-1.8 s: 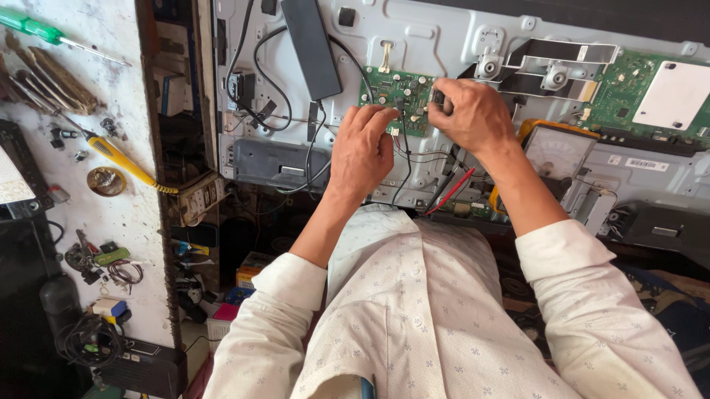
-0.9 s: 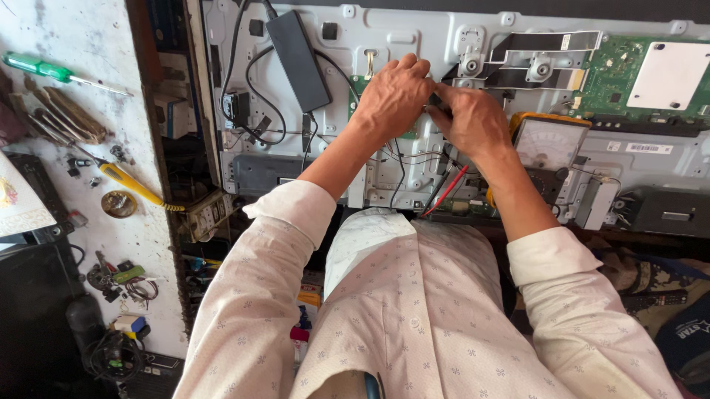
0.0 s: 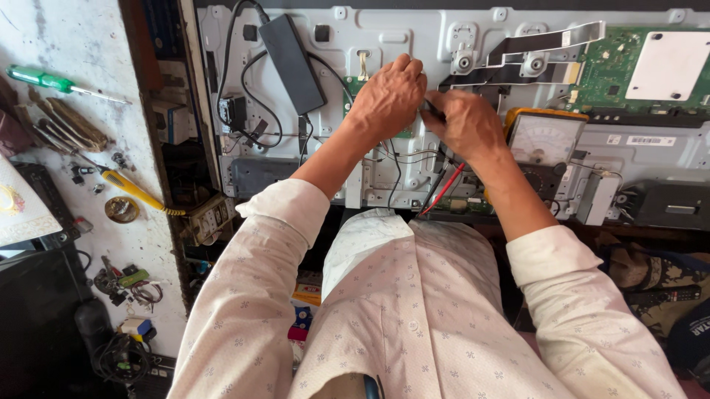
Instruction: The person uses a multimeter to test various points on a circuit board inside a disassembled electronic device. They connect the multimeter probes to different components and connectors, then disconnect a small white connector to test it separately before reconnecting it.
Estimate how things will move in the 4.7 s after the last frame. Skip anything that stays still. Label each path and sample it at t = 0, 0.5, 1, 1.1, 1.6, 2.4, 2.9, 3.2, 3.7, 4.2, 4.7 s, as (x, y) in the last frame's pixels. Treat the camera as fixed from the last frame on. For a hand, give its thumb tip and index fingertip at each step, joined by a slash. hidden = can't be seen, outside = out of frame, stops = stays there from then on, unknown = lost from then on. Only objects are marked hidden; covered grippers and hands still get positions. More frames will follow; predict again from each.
black flat ribbon cable with white ends: (506, 48) (495, 57) (476, 69) (475, 69) (475, 118) (475, 207) (483, 217) (479, 217) (466, 220) (467, 244) (468, 272)
left hand: (418, 95)/(421, 77) (428, 102)/(439, 67) (427, 110)/(441, 89) (427, 119)/(430, 98) (433, 140)/(436, 133) (474, 172)/(486, 151) (485, 181)/(495, 166) (480, 181)/(490, 169) (451, 173)/(460, 159) (446, 195)/(448, 190) (437, 232)/(435, 226)
right hand: (413, 105)/(415, 83) (437, 93)/(438, 70) (485, 82)/(485, 75) (491, 83)/(493, 73) (483, 119)/(458, 78) (474, 222)/(461, 223) (481, 233)/(468, 230) (477, 234)/(465, 230) (465, 233)/(456, 230) (466, 211)/(468, 205) (460, 236)/(463, 229)

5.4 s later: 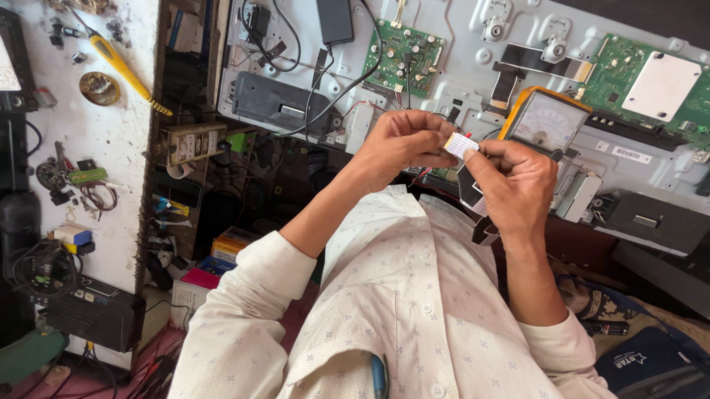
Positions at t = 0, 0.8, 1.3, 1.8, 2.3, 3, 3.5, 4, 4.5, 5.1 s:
black flat ribbon cable with white ends: (470, 193) (470, 192) (473, 191) (472, 190) (463, 192) (463, 195) (469, 194) (470, 190) (464, 191) (433, 166)
left hand: (439, 137)/(451, 134) (445, 135)/(452, 134) (446, 135)/(454, 132) (445, 137)/(452, 129) (446, 139)/(453, 134) (446, 137)/(446, 137) (423, 109)/(424, 110) (437, 133)/(448, 134) (436, 138)/(443, 136) (405, 134)/(407, 131)
right hand: (471, 151)/(471, 147) (470, 150)/(473, 151) (473, 151)/(473, 150) (472, 151)/(472, 149) (469, 155)/(473, 149) (467, 157)/(471, 158) (473, 152)/(476, 157) (470, 153)/(471, 153) (463, 152)/(465, 154) (442, 177)/(444, 164)

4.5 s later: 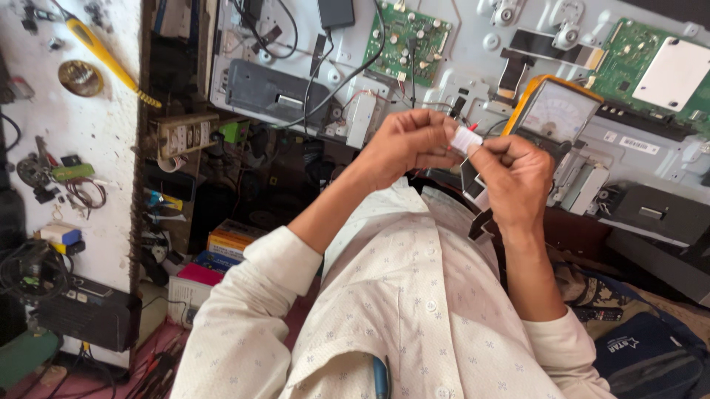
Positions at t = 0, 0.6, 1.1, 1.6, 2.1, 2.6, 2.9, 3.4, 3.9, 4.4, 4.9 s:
black flat ribbon cable with white ends: (473, 185) (438, 163) (574, 21) outside stops
red multimeter probe: (473, 127) (473, 127) (473, 127) (473, 127) (469, 115) (530, 73) (472, 51) (460, 53) (462, 51) (459, 50) (464, 38)
black multimeter probe: hidden (442, 127) (442, 127) (442, 127) (440, 125) (393, 95) (388, 70) (386, 78) (385, 83) (381, 84) (379, 80)
left hand: (446, 131)/(454, 129) (413, 126)/(414, 123) (386, 128)/(388, 121) (393, 124)/(399, 114) (425, 139)/(439, 130) (407, 85)/(411, 62) (402, 61)/(402, 36) (398, 65)/(399, 40) (393, 66)/(396, 47) (384, 70)/(389, 47) (383, 68)/(387, 45)
right hand: (474, 146)/(476, 148) (452, 173)/(454, 159) (612, 12)/outside (498, 84)/(497, 83) (446, 144)/(451, 127) (538, 87)/(535, 73) (486, 50)/(482, 46) (474, 49)/(465, 55) (476, 47)/(467, 52) (472, 46)/(464, 51) (454, 35)/(461, 21)

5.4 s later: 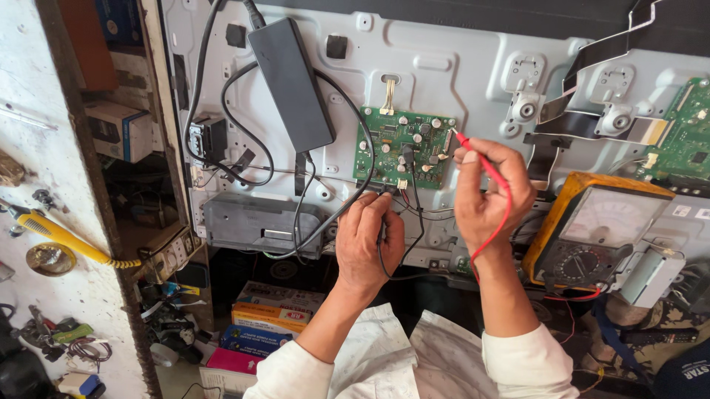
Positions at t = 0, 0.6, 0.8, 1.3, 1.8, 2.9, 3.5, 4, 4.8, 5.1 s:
red multimeter probe: (479, 158) (481, 162) (477, 160) (476, 160) (473, 159) (468, 166) (466, 162) (466, 161) (464, 165) (466, 169)
right hand: (472, 152)/(476, 143) (473, 150)/(475, 149) (467, 150)/(470, 148) (464, 149)/(466, 145) (462, 150)/(462, 144) (458, 154)/(458, 151) (453, 151)/(454, 148) (453, 149)/(455, 147) (452, 155)/(454, 149) (449, 158)/(453, 153)

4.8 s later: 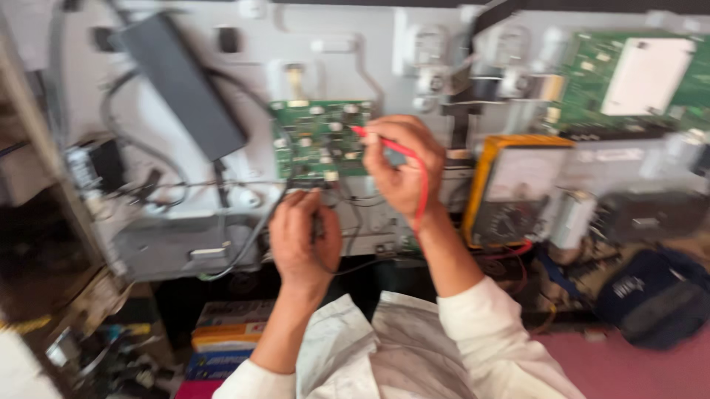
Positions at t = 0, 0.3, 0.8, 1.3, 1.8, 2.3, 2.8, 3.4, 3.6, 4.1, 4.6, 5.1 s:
red multimeter probe: (384, 142) (385, 145) (384, 139) (394, 122) (387, 117) (384, 115) stops
right hand: (373, 134)/(372, 127) (370, 137)/(372, 131) (372, 132)/(371, 127) (384, 124)/(384, 115) (375, 110)/(377, 114) (369, 110)/(373, 113) (369, 112)/(373, 115) (369, 111)/(372, 114) stops

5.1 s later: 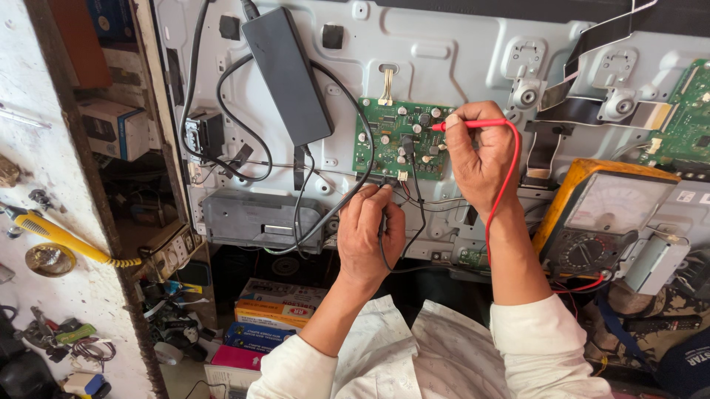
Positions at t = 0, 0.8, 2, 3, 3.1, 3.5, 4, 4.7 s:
red multimeter probe: (468, 124) (500, 119) (455, 158) (456, 158) (456, 158) (466, 155) (508, 94) (487, 86)
left hand: (387, 204)/(389, 186) (388, 206)/(388, 188) (388, 206)/(390, 188) (388, 205)/(389, 188) (388, 205)/(389, 188) (387, 206)/(389, 189) (385, 196)/(389, 176) (386, 188)/(390, 169)
right hand: (452, 118)/(453, 122) (487, 117)/(485, 114) (445, 147)/(457, 152) (446, 143)/(457, 149) (448, 143)/(459, 149) (457, 145)/(467, 140) (496, 89)/(487, 87) (472, 78)/(468, 85)

